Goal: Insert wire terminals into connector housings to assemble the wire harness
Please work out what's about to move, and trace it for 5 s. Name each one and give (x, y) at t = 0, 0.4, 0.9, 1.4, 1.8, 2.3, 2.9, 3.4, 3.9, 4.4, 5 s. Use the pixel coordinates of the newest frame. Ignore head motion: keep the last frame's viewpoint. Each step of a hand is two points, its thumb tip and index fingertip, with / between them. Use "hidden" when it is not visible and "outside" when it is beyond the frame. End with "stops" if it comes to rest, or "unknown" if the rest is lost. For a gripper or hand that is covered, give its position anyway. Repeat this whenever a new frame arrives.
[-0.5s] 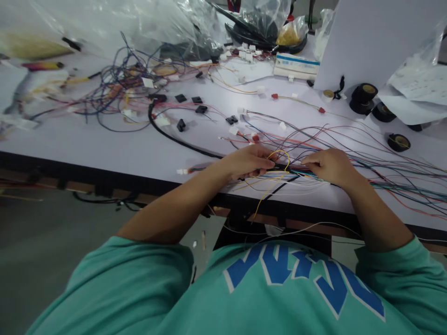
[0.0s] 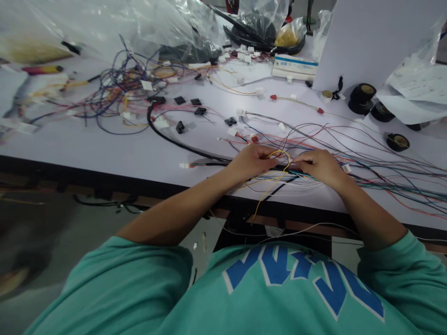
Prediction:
multicolored wire harness with teal connector: (286, 166) (287, 166) (279, 163) (277, 163) (277, 163) (277, 162) (272, 156) (270, 156) (271, 156) (273, 157) (275, 158)
left hand: (278, 163)/(281, 167) (278, 165)/(274, 167) (254, 161)/(246, 159) (247, 153)/(256, 148) (253, 143)/(251, 144) (253, 136)/(250, 138) (247, 125)/(245, 124) (252, 125)/(256, 128) (258, 127)/(261, 134) (262, 134)/(262, 135) (266, 135)/(263, 136)
right hand: (298, 164)/(288, 165) (290, 166)/(283, 168) (293, 161)/(289, 162) (288, 162)/(279, 160) (279, 164)/(272, 162) (295, 148)/(297, 153) (259, 137)/(257, 137) (265, 142)/(262, 147) (266, 143)/(265, 149) (271, 136)/(273, 145) (269, 141)/(271, 150)

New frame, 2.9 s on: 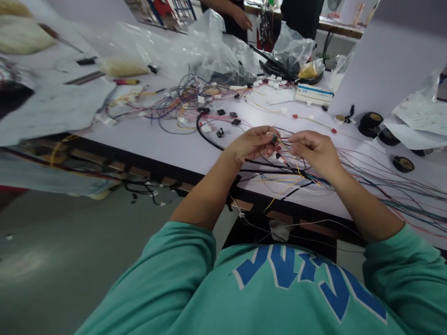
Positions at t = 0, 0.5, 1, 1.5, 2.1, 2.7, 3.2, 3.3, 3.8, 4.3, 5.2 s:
left hand: (278, 136)/(276, 136) (280, 137)/(283, 140) (286, 139)/(287, 145) (289, 145)/(288, 145) (291, 145)/(288, 146) (291, 150)/(289, 152) (285, 138)/(283, 143) (279, 133)/(277, 139) (272, 137)/(270, 141) stops
right hand: (289, 146)/(286, 146) (291, 150)/(287, 154) (291, 151)/(289, 156) (296, 147)/(295, 154) (294, 150)/(293, 158) (291, 154)/(290, 161) (294, 148)/(290, 150) (291, 150)/(289, 144) (279, 165)/(283, 143) (287, 161)/(290, 166) (288, 167)/(294, 173)

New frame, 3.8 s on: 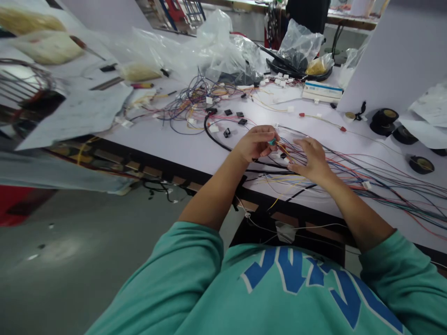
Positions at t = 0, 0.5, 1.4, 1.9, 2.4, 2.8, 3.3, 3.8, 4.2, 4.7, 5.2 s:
left hand: (278, 137)/(276, 140) (282, 136)/(279, 142) (279, 137)/(277, 143) (278, 138)/(278, 143) (281, 138)/(278, 145) (281, 138)/(279, 145) (282, 141)/(280, 146) (281, 142)/(279, 146) (282, 142)/(279, 147) (281, 146)/(281, 149) (283, 146)/(282, 149)
right hand: (285, 166)/(289, 142) (293, 161)/(297, 166) (295, 167)/(301, 173) stops

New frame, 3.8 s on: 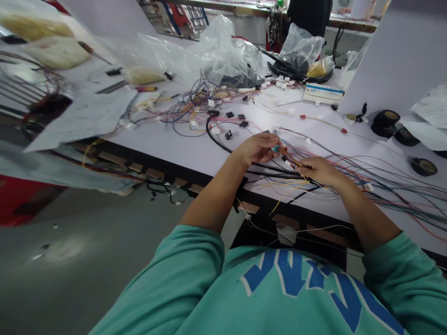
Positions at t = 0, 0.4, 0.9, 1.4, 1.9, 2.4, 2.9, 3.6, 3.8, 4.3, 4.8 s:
multicolored wire harness with teal connector: (295, 166) (296, 166) (296, 166) (296, 166) (296, 166) (294, 164) (304, 170) (302, 172) (303, 172) (304, 171) (301, 169)
right hand: (294, 170)/(301, 176) (295, 170)/(301, 175) (295, 171)/(303, 175) (295, 170)/(303, 175) (295, 171)/(302, 176) (298, 171)/(292, 165) (350, 163)/(349, 167) (342, 194)/(329, 195) (338, 195)/(329, 196) (347, 195)/(352, 193) (346, 197)/(355, 204)

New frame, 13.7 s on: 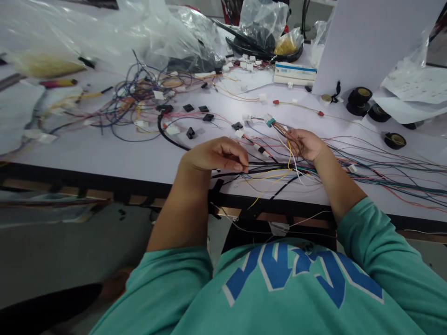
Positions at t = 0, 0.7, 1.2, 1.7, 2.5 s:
multicolored wire harness with teal connector: (289, 151) (281, 159) (283, 154) (279, 158) (280, 161)
left hand: (245, 173)/(243, 170) (253, 147)/(251, 148) (252, 157)/(251, 156) (254, 156)/(251, 156) (251, 177)/(247, 183)
right hand: (287, 139)/(291, 137) (277, 139)/(279, 136) (280, 147)/(281, 150) (280, 151)/(280, 145) (289, 168)/(283, 157)

